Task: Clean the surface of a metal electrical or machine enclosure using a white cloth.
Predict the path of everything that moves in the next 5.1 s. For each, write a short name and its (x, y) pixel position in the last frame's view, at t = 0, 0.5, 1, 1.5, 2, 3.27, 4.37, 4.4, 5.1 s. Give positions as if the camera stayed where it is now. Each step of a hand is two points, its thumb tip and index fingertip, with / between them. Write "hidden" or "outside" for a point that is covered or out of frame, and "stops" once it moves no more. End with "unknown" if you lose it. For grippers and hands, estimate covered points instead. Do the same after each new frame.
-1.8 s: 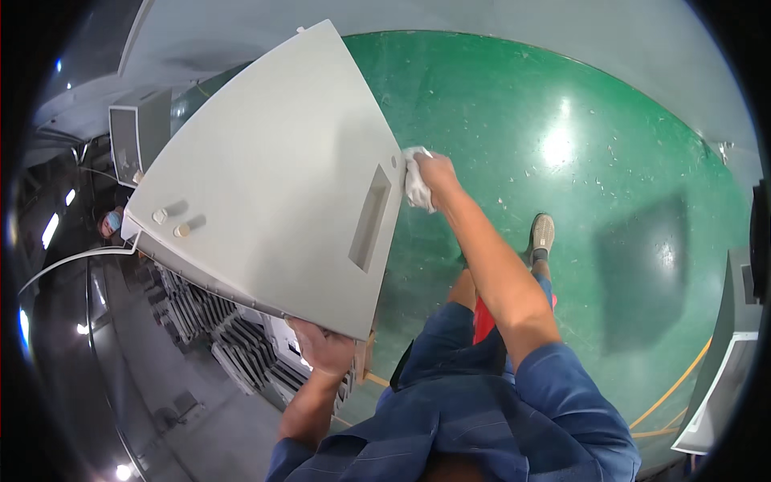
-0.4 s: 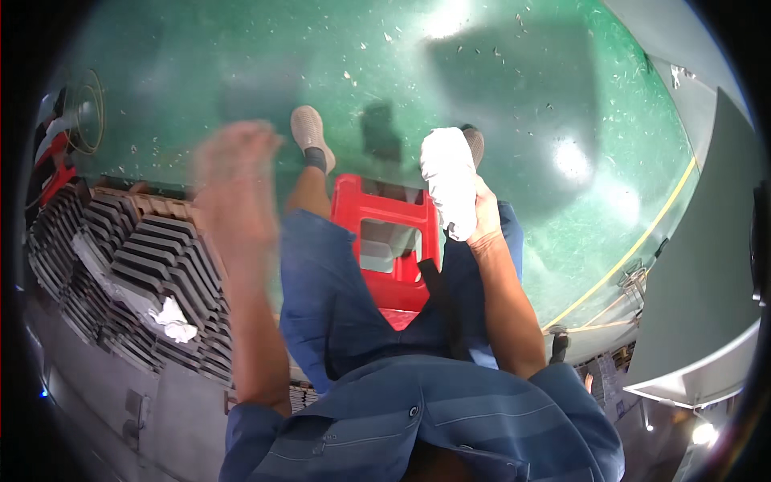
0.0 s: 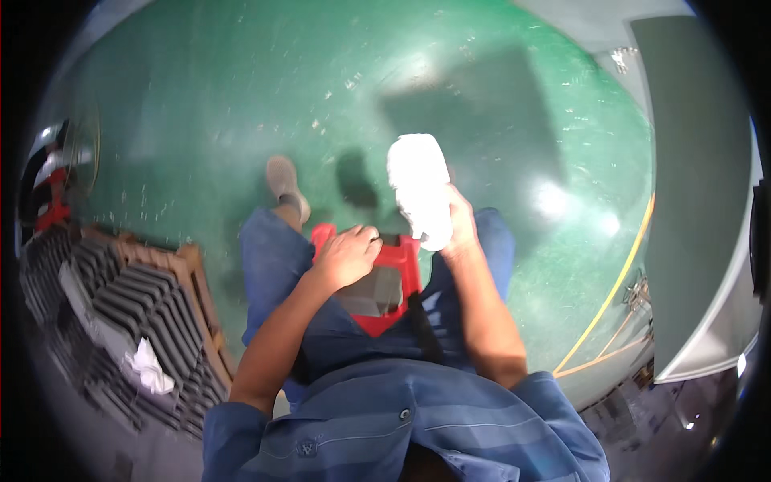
white cloth: (420, 187) (418, 287) (467, 314) (456, 307) (460, 287) (453, 278) (458, 241) (439, 221) (463, 201)
light grey metal enclosure: (705, 205) (705, 205) (705, 205) (713, 160) (698, 90) (711, 203) (544, 103) (541, 109) (570, 148)
red plastic stool: (367, 277) (384, 291) (400, 256) stops
left hand: (373, 243)/(371, 237) (369, 284)/(363, 273) (372, 302)/(362, 292) (718, 330)/(741, 295) (692, 279)/(694, 237) unknown
right hand: (437, 185)/(415, 177) (439, 285)/(403, 269) (477, 326)/(455, 311) (460, 328)/(455, 285) (460, 303)/(463, 266) (454, 295)/(458, 256) (471, 254)/(482, 260) (449, 243)/(457, 246) (441, 219)/(443, 207)

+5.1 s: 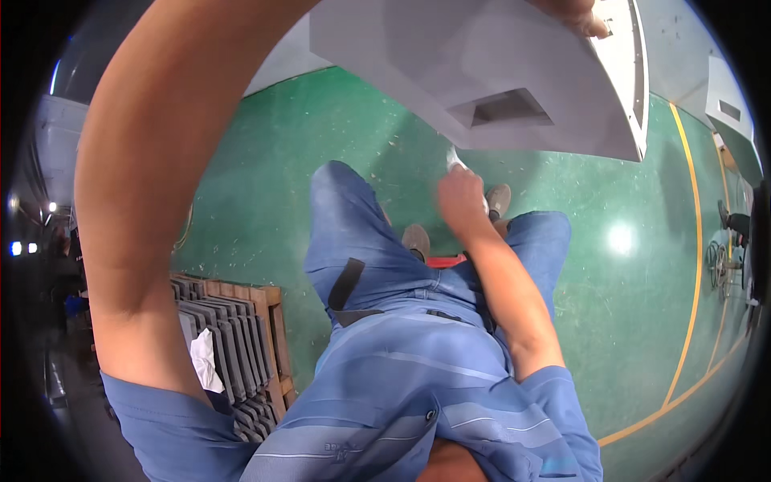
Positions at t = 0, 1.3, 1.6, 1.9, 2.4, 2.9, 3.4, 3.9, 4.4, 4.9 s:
white cloth: (457, 164) (413, 174) (368, 154) (422, 146) (391, 149) (383, 121) (348, 217) (451, 182) (508, 152) (447, 213)
light grey metal enclosure: (494, 72) (394, 76) (376, 74) (359, 73) (372, 62) (342, 76) (294, 79) (231, 48) (217, 51) (187, 59)
left hand: (543, 16)/outside outside unknown
right hand: (446, 186)/(443, 176) (444, 202)/(432, 188) (391, 175)/(389, 170) (416, 172)/(417, 165) (411, 169)/(411, 163) (379, 147)/(391, 123) (358, 201)/(353, 201) (459, 192)/(447, 163) (500, 199)/(473, 151) (442, 232)/(440, 205)

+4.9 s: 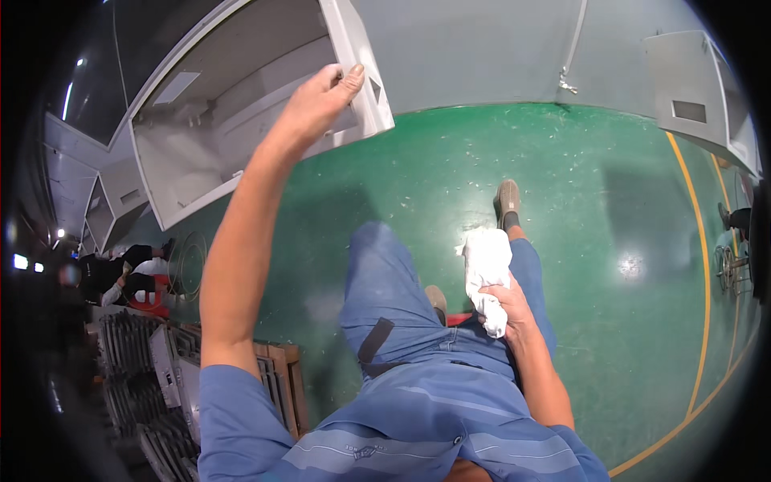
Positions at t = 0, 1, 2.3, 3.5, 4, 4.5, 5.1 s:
white cloth: (487, 272) (381, 169) (322, 149) (322, 208) (390, 165) (441, 216) (468, 268)
light grey metal enclosure: (247, 108) (270, 97) (190, 108) (229, 82) (210, 118) (273, 116) (273, 116)
left hand: (358, 73)/(348, 80) (246, 166)/(242, 146) (225, 180)/(228, 166) (197, 181)/(203, 169) (205, 154)/(193, 154) (417, 223)/(427, 220) (467, 253)/(465, 245)
right hand: (483, 291)/(479, 265) (391, 159)/(384, 168) (329, 135)/(326, 132) (311, 186)/(316, 191) (407, 151)/(386, 159) (453, 200)/(441, 187) (461, 276)/(463, 261)

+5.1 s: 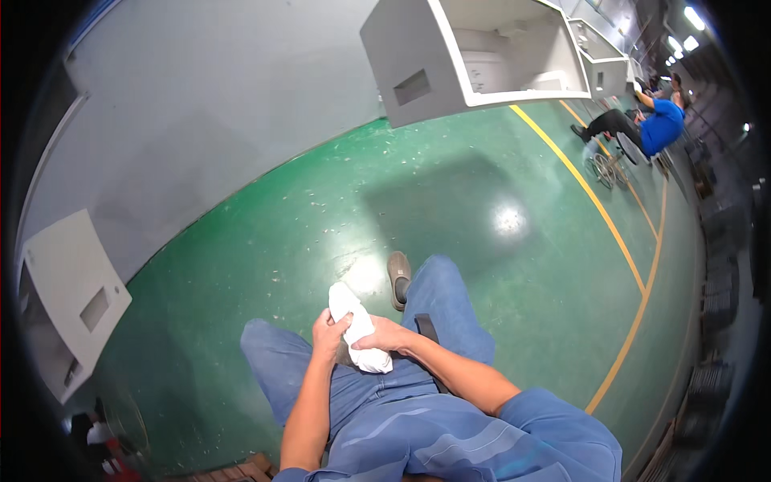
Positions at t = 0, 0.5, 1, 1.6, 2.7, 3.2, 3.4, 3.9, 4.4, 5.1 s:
white cloth: (358, 328) (360, 312) (362, 317) (358, 307) (368, 283) (370, 278) (374, 281) (370, 279) (396, 263) (344, 258)
light grey metal enclosure: (470, 54) (470, 54) (470, 54) (470, 54) (470, 54) (374, 64) (361, 67) (352, 98) (370, 150) (358, 166)
left hand: (349, 314)/(344, 306) (341, 302)/(341, 292) (333, 295)/(334, 295) (325, 287)/(330, 290) (319, 198)/(311, 182) (379, 125)/(350, 117) (398, 133)/(371, 123) (410, 113)/(375, 117) (386, 124)/(351, 127) (391, 118)/(359, 123)
right hand: (355, 342)/(349, 323) (366, 325)/(357, 313) (361, 321)/(354, 316) (365, 317)/(355, 307) (369, 286)/(364, 279) (368, 279)/(362, 277) (367, 275)/(361, 275) (381, 261)/(367, 268) (407, 256)/(400, 247) (364, 260)/(354, 252)

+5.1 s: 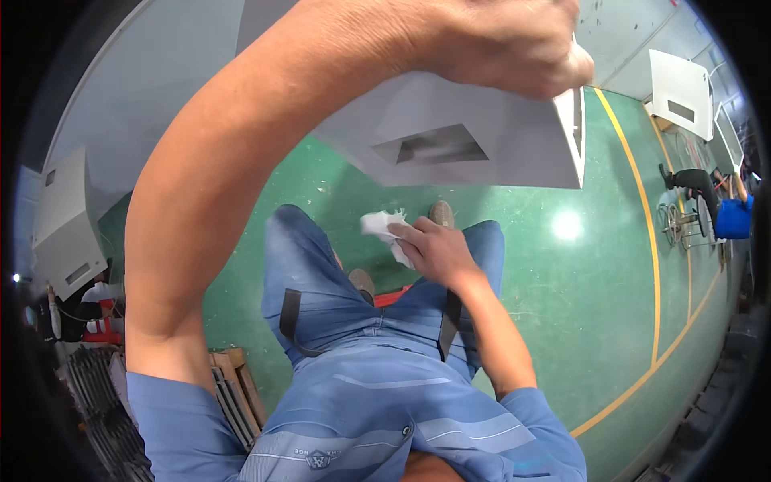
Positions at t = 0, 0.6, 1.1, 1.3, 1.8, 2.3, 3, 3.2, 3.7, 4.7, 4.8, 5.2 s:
white cloth: (388, 231) (418, 208) (469, 132) (405, 198) (364, 177) (453, 146) (286, 201) (338, 208) (409, 267) (417, 252) (414, 252) (391, 227)
light grey metal enclosure: (446, 114) (470, 137) (513, 136) (476, 129) (439, 126) (393, 130) (348, 121) (353, 122) (293, 107) (197, 117) stops
left hand: (545, 43)/(477, 25) (595, 77)/(557, 75) (625, 91)/(577, 75) (642, 86)/(563, 71) (571, 50)/(527, 54) (527, 34)/(500, 43) (446, 5)/(389, 37) (469, 32)/(393, 59) (310, 33)/(250, 70) (398, 240)/(395, 238) (401, 237)/(398, 236) (383, 216)/(377, 209)
right hand: (413, 243)/(404, 228) (418, 220)/(418, 211) (444, 173)/(444, 154) (399, 209)/(397, 203) (381, 203)/(382, 194) (415, 191)/(425, 174) (320, 238)/(306, 216) (375, 214)/(374, 204) (410, 241)/(406, 241) (442, 245)/(413, 241) (443, 242)/(411, 240) (394, 259)/(430, 207)

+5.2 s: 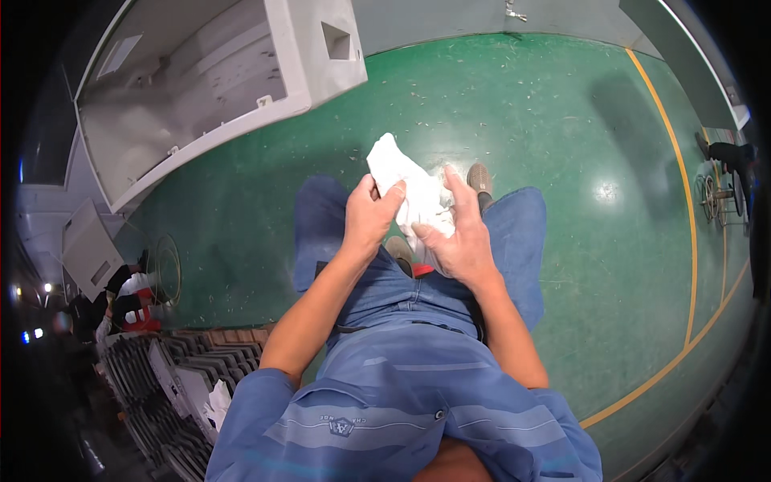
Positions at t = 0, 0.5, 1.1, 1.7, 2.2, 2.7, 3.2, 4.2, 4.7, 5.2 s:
white cloth: (412, 193) (438, 209) (247, 179) (262, 146) (328, 154) (169, 112) (301, 70) (268, 146) (297, 167) (304, 197)
light grey metal enclosure: (217, 84) (217, 84) (235, 101) (185, 123) (185, 101) (192, 68) (181, 73) (151, 117) (141, 141) (144, 146)
left hand: (403, 182)/(397, 175) (199, 149)/(169, 114) (152, 159)/(207, 140) (184, 126)/(206, 158) (188, 147)/(202, 161) (111, 182)/(183, 143) (112, 179)/(175, 143) (113, 204)/(157, 183) (109, 226)/(145, 202) (106, 231)/(134, 201)
right hand: (416, 227)/(453, 169) (435, 200)/(427, 187) (249, 232)/(234, 194) (265, 181)/(271, 166) (320, 126)/(323, 128) (162, 160)/(160, 112) (314, 42)/(319, 43) (268, 117)/(275, 116) (290, 147)/(294, 144) (275, 183)/(283, 181)

